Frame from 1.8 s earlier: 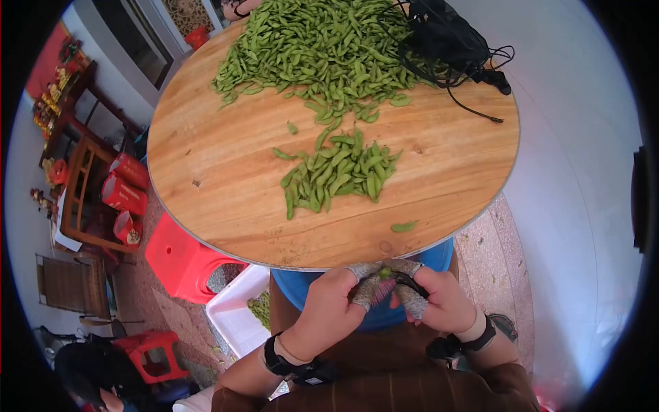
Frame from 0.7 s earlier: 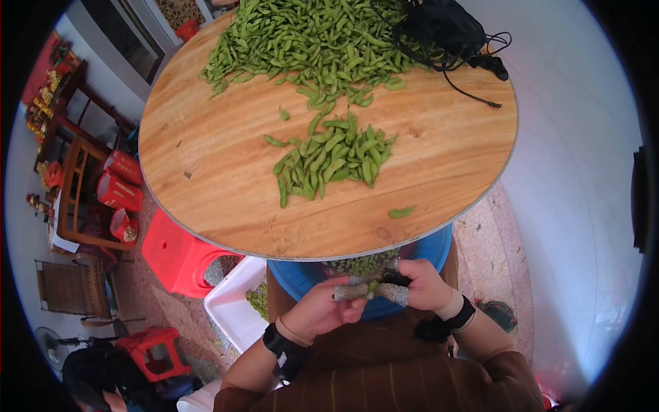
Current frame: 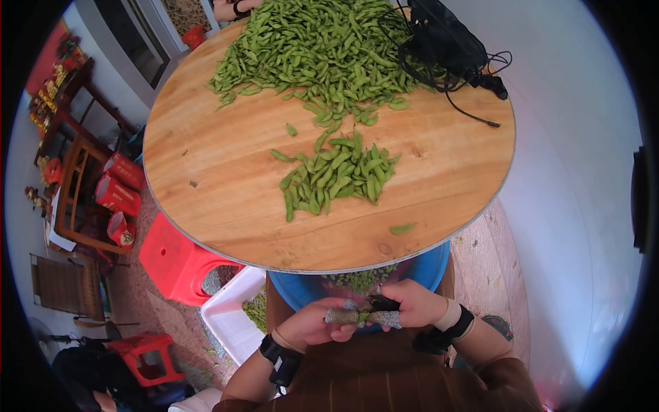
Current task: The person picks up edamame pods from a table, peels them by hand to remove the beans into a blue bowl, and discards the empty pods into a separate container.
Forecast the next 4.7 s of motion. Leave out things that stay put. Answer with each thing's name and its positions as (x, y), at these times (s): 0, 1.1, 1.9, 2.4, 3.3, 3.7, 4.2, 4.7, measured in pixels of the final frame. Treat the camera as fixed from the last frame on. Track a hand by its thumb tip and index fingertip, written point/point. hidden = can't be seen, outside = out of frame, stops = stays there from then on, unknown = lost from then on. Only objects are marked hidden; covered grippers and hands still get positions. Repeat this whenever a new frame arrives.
green edamame pod: (402, 229) hidden (374, 284) (378, 292) (367, 281) (370, 292) (366, 288) (367, 299)
left hand: (350, 314)/(357, 319) (313, 318)/(312, 299) (353, 296)/(368, 280) (366, 291)/(385, 289) (354, 297)/(365, 290) (360, 302)/(368, 299) (359, 299)/(357, 284) (364, 304)/(370, 303)
right hand: (382, 327)/(376, 311) (407, 246)/(407, 230) (390, 263)/(393, 253) (386, 285)/(383, 271) (399, 309)/(381, 292) (389, 305)/(373, 297) (383, 306)/(372, 301) (377, 302)/(381, 282)

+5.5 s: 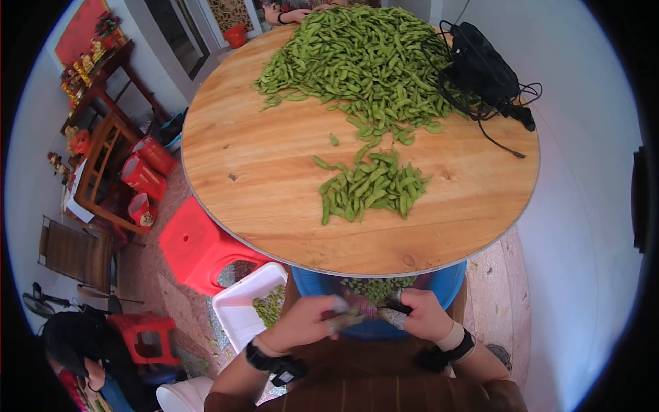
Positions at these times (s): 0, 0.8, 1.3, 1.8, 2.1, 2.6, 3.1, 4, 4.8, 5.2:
green edamame pod: (325, 211) (358, 253) (380, 280) (384, 288) (386, 297) (377, 311) (382, 305) (389, 295) (394, 317) (387, 314)
left hand: (350, 322)/(349, 319) (307, 256)/(308, 239) (375, 294)/(387, 283) (361, 304)/(376, 294) (365, 305)/(378, 294) (377, 323)/(376, 310) (371, 309)/(371, 308) (383, 301)/(391, 295) (388, 323)/(393, 323) (373, 324)/(382, 325)
right hand: (390, 317)/(391, 308) (395, 309)/(398, 298) (397, 296)/(403, 285) (400, 312)/(393, 284) (400, 314)/(388, 292) (390, 317)/(376, 305) (391, 319)/(379, 302) (402, 294)/(399, 294) (404, 316)/(401, 314) (394, 321)/(399, 309)

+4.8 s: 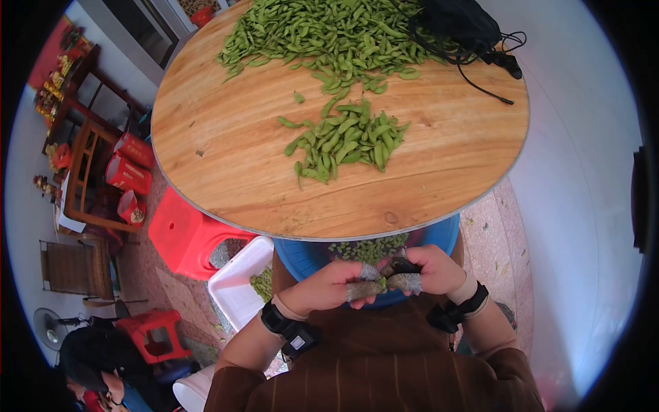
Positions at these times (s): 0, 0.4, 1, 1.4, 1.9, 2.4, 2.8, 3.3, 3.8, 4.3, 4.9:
green edamame pod: hidden hidden hidden (294, 188) (330, 219) (372, 273) (365, 266) (366, 267) (363, 264) (366, 269) (370, 278)
left hand: (375, 291)/(381, 290) (361, 292)/(370, 292) (265, 290)/(263, 280) (295, 191)/(280, 185) (313, 245)/(306, 231) (364, 288)/(370, 287) (358, 278)/(368, 274) (362, 285)/(369, 286) (350, 277)/(361, 270) (353, 264)/(367, 275) (360, 273)/(371, 281)
right hand: (393, 281)/(390, 279) (384, 288)/(387, 274) (386, 289)/(385, 280) (383, 297)/(393, 292) (374, 272)/(384, 271) (382, 268)/(379, 254) (389, 287)/(373, 263) (384, 287)/(364, 262) (382, 283)/(365, 261) (388, 278)/(373, 257) (381, 282)/(382, 271)

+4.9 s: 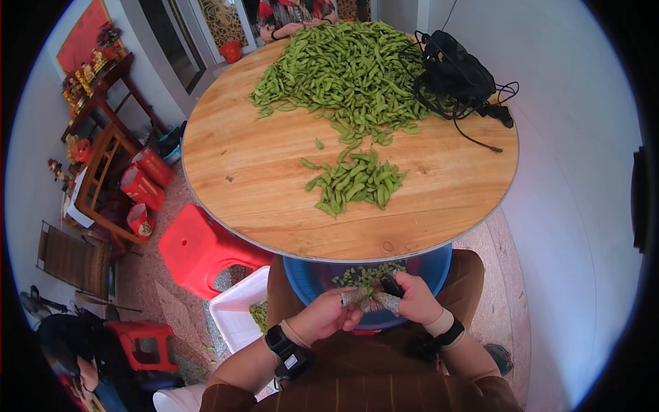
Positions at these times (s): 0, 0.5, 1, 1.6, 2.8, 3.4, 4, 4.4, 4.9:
green edamame pod: (368, 296) (249, 311) hidden hidden hidden hidden hidden hidden hidden
green edamame pod: hidden hidden (386, 200) (376, 247) (368, 281) (368, 298) (371, 297) (372, 299) (354, 293)
left hand: (359, 291)/(369, 299) (262, 321)/(249, 318) (355, 266)/(359, 252) (368, 265)/(378, 253) (358, 293)/(361, 276) (359, 300)/(367, 298) (362, 298)/(374, 288) (357, 302)/(372, 292) (339, 298)/(346, 296)
right hand: (377, 298)/(378, 291) (391, 265)/(395, 252) (394, 221)/(399, 206) (395, 277)/(384, 253) (374, 295)/(366, 293) (381, 300)/(383, 288) (381, 295)/(381, 290) (377, 299)/(377, 289) (395, 283)/(397, 275)

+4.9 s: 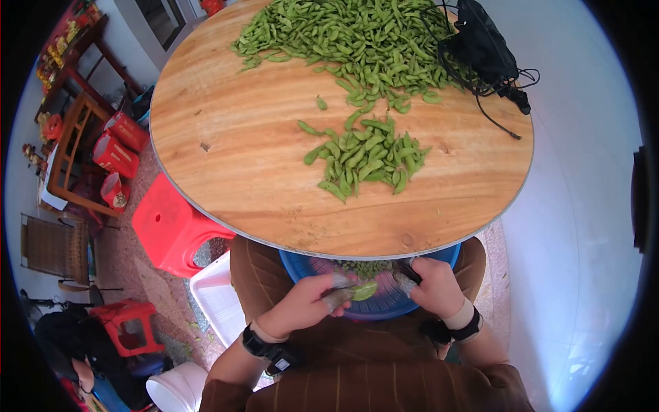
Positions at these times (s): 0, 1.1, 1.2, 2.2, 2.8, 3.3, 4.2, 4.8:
green edamame pod: hidden (409, 284) (403, 280) (388, 281) (346, 278) hidden hidden hidden
left hand: (346, 299)/(353, 296) (383, 297)/(398, 276) (390, 291)/(399, 271) (374, 275)/(385, 278) (341, 285)/(346, 274) (260, 296)/(261, 279) (237, 303)/(233, 291) (364, 258)/(372, 264)
right hand: (409, 281)/(411, 271) (417, 283)/(416, 259) (414, 280)/(413, 254) (411, 289)/(402, 270) (407, 284)/(410, 271) (410, 209)/(412, 188) (377, 181)/(384, 167) (392, 272)/(393, 235)

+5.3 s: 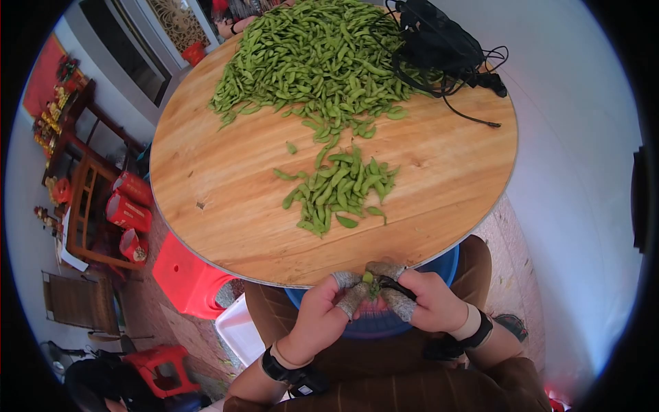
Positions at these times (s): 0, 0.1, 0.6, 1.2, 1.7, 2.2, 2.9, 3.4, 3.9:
green edamame pod: (370, 281) (372, 284) (371, 305) (368, 305) (366, 297) (376, 310) (238, 333) hidden hidden
green edamame pod: (376, 212) (376, 212) (376, 212) (376, 212) (376, 212) (376, 212) (376, 212) (373, 256) (354, 245)
left hand: (360, 294)/(364, 284) (358, 294)/(364, 284) (371, 314)/(369, 303) (358, 306)/(364, 307) (356, 310)/(360, 303) (359, 314)/(367, 304) (245, 349)/(234, 337) (353, 296)/(361, 271) (350, 256)/(353, 253)
right hand: (391, 298)/(375, 269) (394, 302)/(377, 275) (389, 314)/(382, 313) (387, 307)/(376, 305) (380, 304)/(376, 302) (384, 314)/(388, 305) (397, 241)/(400, 226) (379, 271)/(378, 250) (394, 243)/(386, 223)

